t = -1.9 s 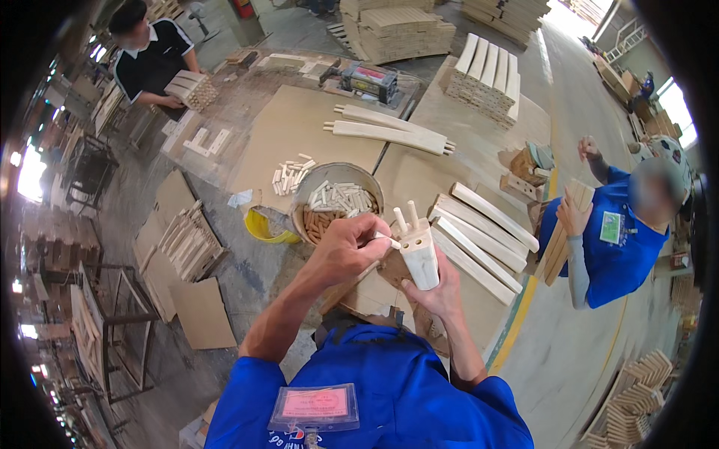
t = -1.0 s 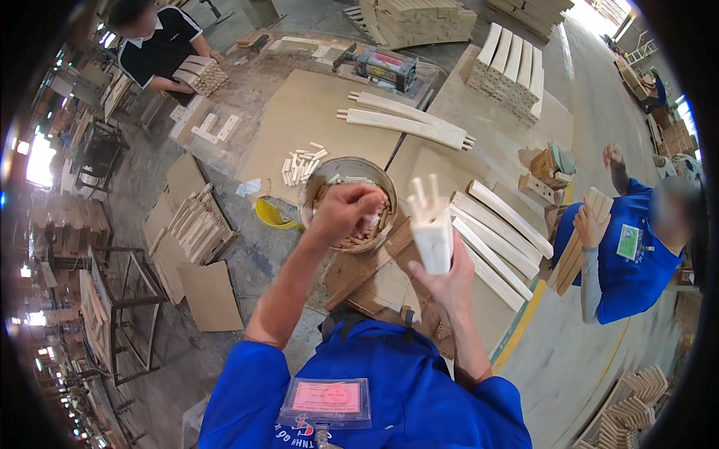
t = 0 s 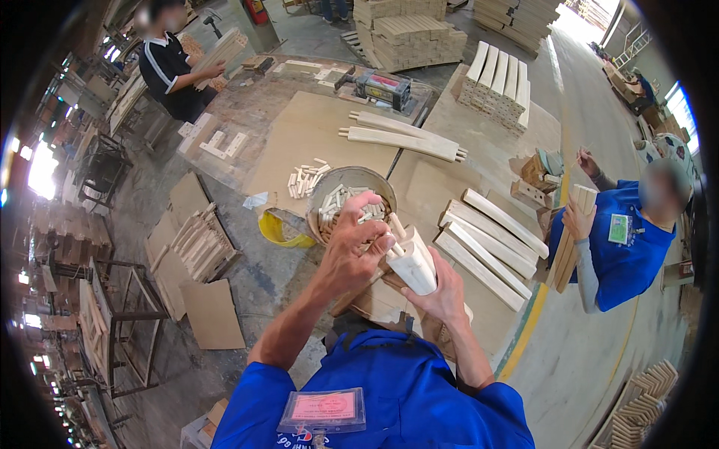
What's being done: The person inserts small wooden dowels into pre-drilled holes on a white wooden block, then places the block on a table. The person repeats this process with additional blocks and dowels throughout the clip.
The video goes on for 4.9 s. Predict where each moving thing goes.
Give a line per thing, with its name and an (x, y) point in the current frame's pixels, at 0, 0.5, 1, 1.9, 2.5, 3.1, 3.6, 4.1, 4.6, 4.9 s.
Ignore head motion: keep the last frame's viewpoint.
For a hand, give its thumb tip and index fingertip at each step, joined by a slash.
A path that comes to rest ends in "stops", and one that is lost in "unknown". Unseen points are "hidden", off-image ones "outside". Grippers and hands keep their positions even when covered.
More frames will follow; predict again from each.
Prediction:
pair of curved white wooden slats: (416, 266) (414, 267) (419, 259) (416, 270) (462, 292) (456, 291) (447, 250) (419, 143) (407, 134) (407, 134)
brown wooden mallet stick: (349, 296) (349, 296) (349, 296) (349, 296) (381, 260) (340, 164) (354, 191) (378, 277) (380, 271) (381, 267)
small wooden dowel: (395, 247) (399, 242) (402, 236) (400, 235) (459, 276) (449, 278) hidden hidden hidden hidden
left hand: (390, 241)/(386, 235) (397, 239)/(398, 233) (399, 232)/(400, 224) (408, 247)/(407, 240) (372, 291)/(362, 275) (333, 264)/(333, 243) (324, 261)/(324, 239) (361, 303)/(357, 281) (355, 290)/(357, 269) (354, 285)/(354, 274)
right hand: (408, 290)/(430, 246) (408, 287)/(428, 246) (407, 281)/(435, 239) (408, 293)/(428, 250) (444, 317)/(452, 274) (439, 314)/(441, 279) (436, 281)/(447, 230) (398, 156)/(400, 120) (427, 178)/(434, 152) (479, 278)/(495, 258)

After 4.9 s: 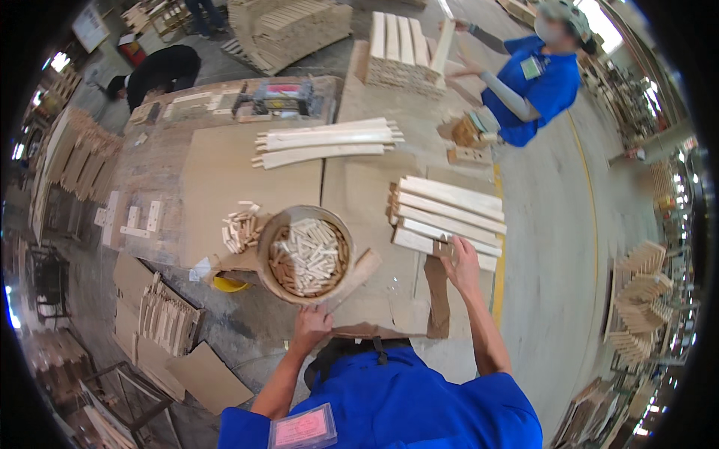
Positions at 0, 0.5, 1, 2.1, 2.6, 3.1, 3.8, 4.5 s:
pair of curved white wooden slats: (445, 235) (449, 240) (438, 232) (414, 269) (394, 306) (391, 296) (391, 308) (408, 285)
small wooden dowel: hidden hidden hidden (309, 250) (350, 294) hidden hidden (372, 241)
left hand: (330, 314)/(325, 304) (340, 319)/(328, 308) (306, 260)/(301, 257) (323, 253)/(321, 240) (347, 293)/(349, 290) (363, 279)/(356, 282) (360, 293)/(352, 294) (318, 248)/(318, 243)
right hand: (444, 258)/(453, 235) (442, 238)/(439, 217) (446, 261)/(448, 221) (405, 295)/(408, 255) (392, 330)/(382, 285) (401, 314)/(385, 274) (400, 331)/(380, 293) (405, 315)/(396, 276)

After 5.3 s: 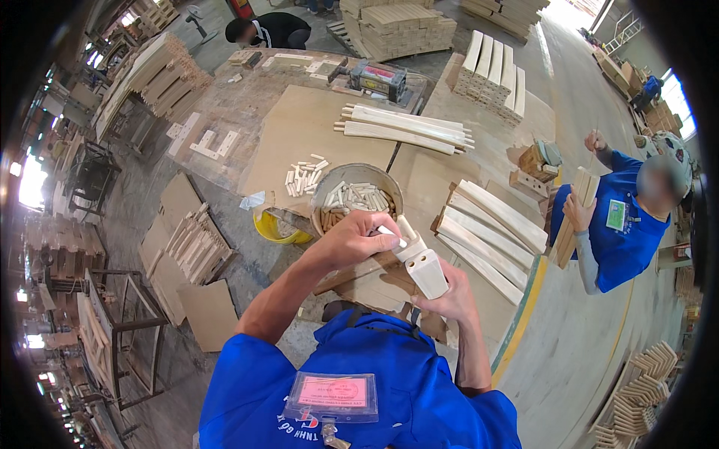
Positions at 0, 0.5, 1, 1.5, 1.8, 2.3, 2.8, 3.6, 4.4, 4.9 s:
pair of curved white wooden slats: (425, 269) (413, 280) (442, 248) (434, 250) (431, 249) (426, 248) (430, 243) (431, 244) (434, 258) (421, 247)
small wooden dowel: (406, 227) (383, 244) (432, 200) (430, 199) (426, 196) (419, 199) (425, 199) (427, 197) (434, 209) (417, 203)
small wooden dowel: (391, 236) (375, 244) (420, 205) (417, 204) (413, 201) (407, 203) (415, 201) (416, 201) (422, 211) (405, 206)
small wooden dowel: hidden hidden hidden (360, 205) (346, 198) (402, 225) (404, 215) hidden hidden hidden
small wooden dowel: hidden hidden hidden hidden hidden hidden hidden hidden (361, 215) (382, 223)
left hand: (395, 243)/(398, 242) (386, 251)/(387, 250) (344, 214)/(345, 204) (358, 206)/(360, 201) (359, 201)/(360, 199) (401, 229)/(402, 222) (392, 209)/(394, 204) (348, 215)/(345, 216) (362, 221)/(369, 211) (377, 219)/(383, 221)
right hand: (416, 301)/(421, 259) (412, 304)/(422, 261) (429, 276)/(437, 235) (415, 277)/(427, 246) (412, 277)/(427, 236) (411, 266)/(438, 226) (414, 262)/(442, 224) (420, 268)/(443, 225) (419, 280)/(440, 242) (409, 269)/(436, 231)

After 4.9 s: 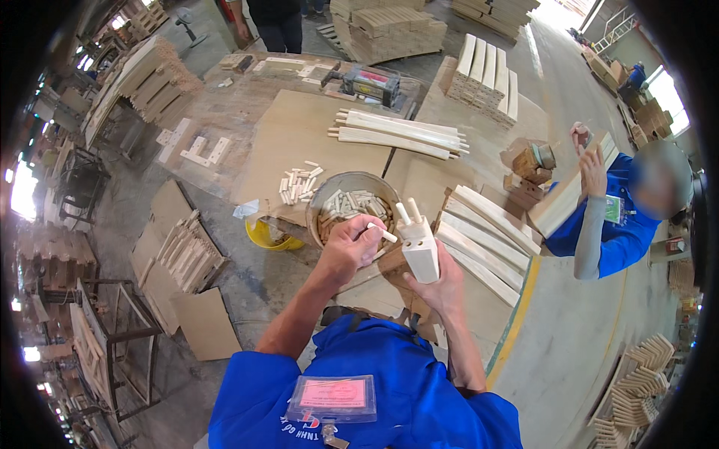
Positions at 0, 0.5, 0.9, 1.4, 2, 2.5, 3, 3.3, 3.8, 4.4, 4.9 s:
pair of curved white wooden slats: (420, 254) (417, 256) (425, 254) (428, 250) (431, 260) (418, 260) (415, 258) (410, 251) (417, 253) (456, 278) (466, 281)
brown wooden mallet stick: (366, 274) (366, 274) (366, 274) (366, 274) (366, 274) (366, 274) hidden hidden hidden (387, 264) (278, 163)
small wooden dowel: (415, 210) (402, 219) (411, 216) (426, 200) (431, 208) (403, 215) hidden hidden hidden hidden hidden
small wooden dowel: (403, 213) (393, 222) (402, 219) (415, 202) (419, 211) hidden hidden hidden hidden hidden hidden
small wooden dowel: (382, 232) (392, 234) (400, 231) (413, 222) (418, 230) (393, 234) hidden hidden hidden hidden hidden
small wooden dowel: hidden hidden hidden hidden hidden hidden (407, 241) (403, 233) (409, 229) (455, 259) (462, 267)
left hand: (377, 228)/(383, 230) (396, 235)/(391, 237) (406, 235)/(403, 235) (336, 228)/(333, 229) (349, 228)/(344, 220) (395, 235)/(394, 231) (403, 231)/(405, 227) (399, 225)/(396, 223) (404, 226)/(401, 218) (358, 289)/(352, 270) (355, 292)/(346, 260)
right hand: (408, 276)/(434, 238) (411, 273)/(437, 239) (416, 275)/(442, 239) (411, 271)/(446, 235) (415, 281)/(449, 245) (412, 284)/(432, 244) (413, 281)/(427, 240) (409, 275)/(425, 233) (413, 275)/(425, 232) (439, 299)/(444, 268) (451, 308)/(454, 263)

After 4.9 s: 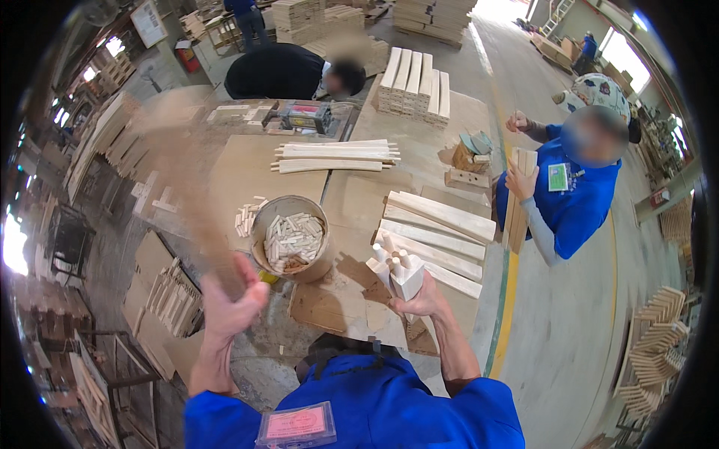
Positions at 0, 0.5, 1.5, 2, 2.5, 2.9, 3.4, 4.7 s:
pair of curved white wooden slats: (403, 278) (392, 276) (382, 251) (382, 246) (481, 259) (395, 275) (405, 286) (367, 286)
brown wooden mallet stick: (197, 196) (285, 188) (274, 234) (291, 248) (332, 305) (326, 300) (316, 293) (316, 293)
small wooden dowel: (397, 266) (379, 265) (377, 235) (379, 232) hidden hidden hidden hidden
left hand: (276, 295)/(267, 269) (274, 293)/(268, 265) (267, 326)/(245, 306) (269, 327)/(251, 306) (326, 328)/(316, 310) (370, 277)/(368, 240) (404, 324)/(389, 250) (316, 283)/(317, 270)
right hand: (392, 307)/(390, 263) (385, 304)/(376, 268) (373, 263)/(388, 224) (371, 257)/(389, 217) (492, 254)/(499, 240) (436, 272)/(414, 260) (384, 315)/(405, 266) (376, 323)/(359, 275)

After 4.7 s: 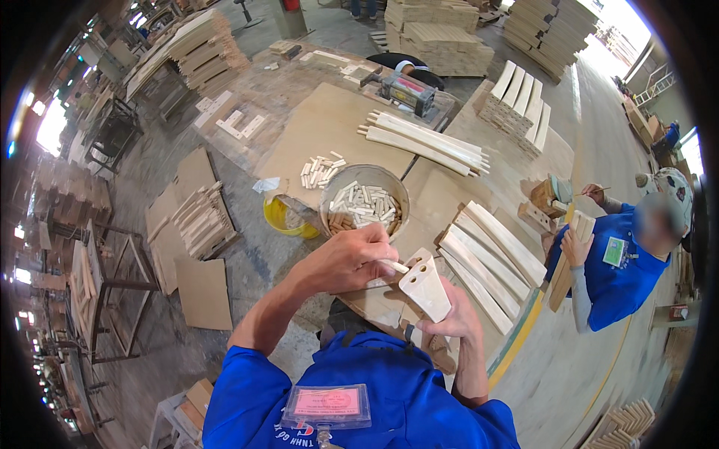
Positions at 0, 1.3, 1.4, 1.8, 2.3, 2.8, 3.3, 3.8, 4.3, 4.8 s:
pair of curved white wooden slats: (426, 287) (430, 287) (439, 278) (451, 277) (433, 271) (422, 277) (441, 273) (412, 280) (401, 294) (440, 268)
small wooden dowel: (393, 265) (410, 259) (425, 250) (446, 241) (416, 237) (425, 235) (433, 234) stops
small wooden dowel: hidden hidden hidden (401, 209) (400, 239) (412, 239) stops
small wooden dowel: hidden hidden hidden hidden hidden hidden hidden (404, 248) (417, 239) (427, 233)
left hand: (390, 270)/(396, 257) (401, 231)/(408, 222) (385, 210)/(379, 206) (403, 204)/(408, 203) (407, 246)/(409, 242) (392, 232)/(397, 233) (378, 195)/(377, 194) (387, 246)/(401, 239) (382, 265)/(387, 260) (372, 216)/(371, 212)
right hand: (420, 326)/(422, 273) (429, 316)/(423, 275) (431, 309)/(428, 275) (433, 300)/(438, 277) (420, 301)/(421, 274) (420, 304)/(425, 267) (429, 302)/(436, 270) (414, 308)/(413, 276) (412, 319)/(407, 281) (435, 300)/(437, 267)

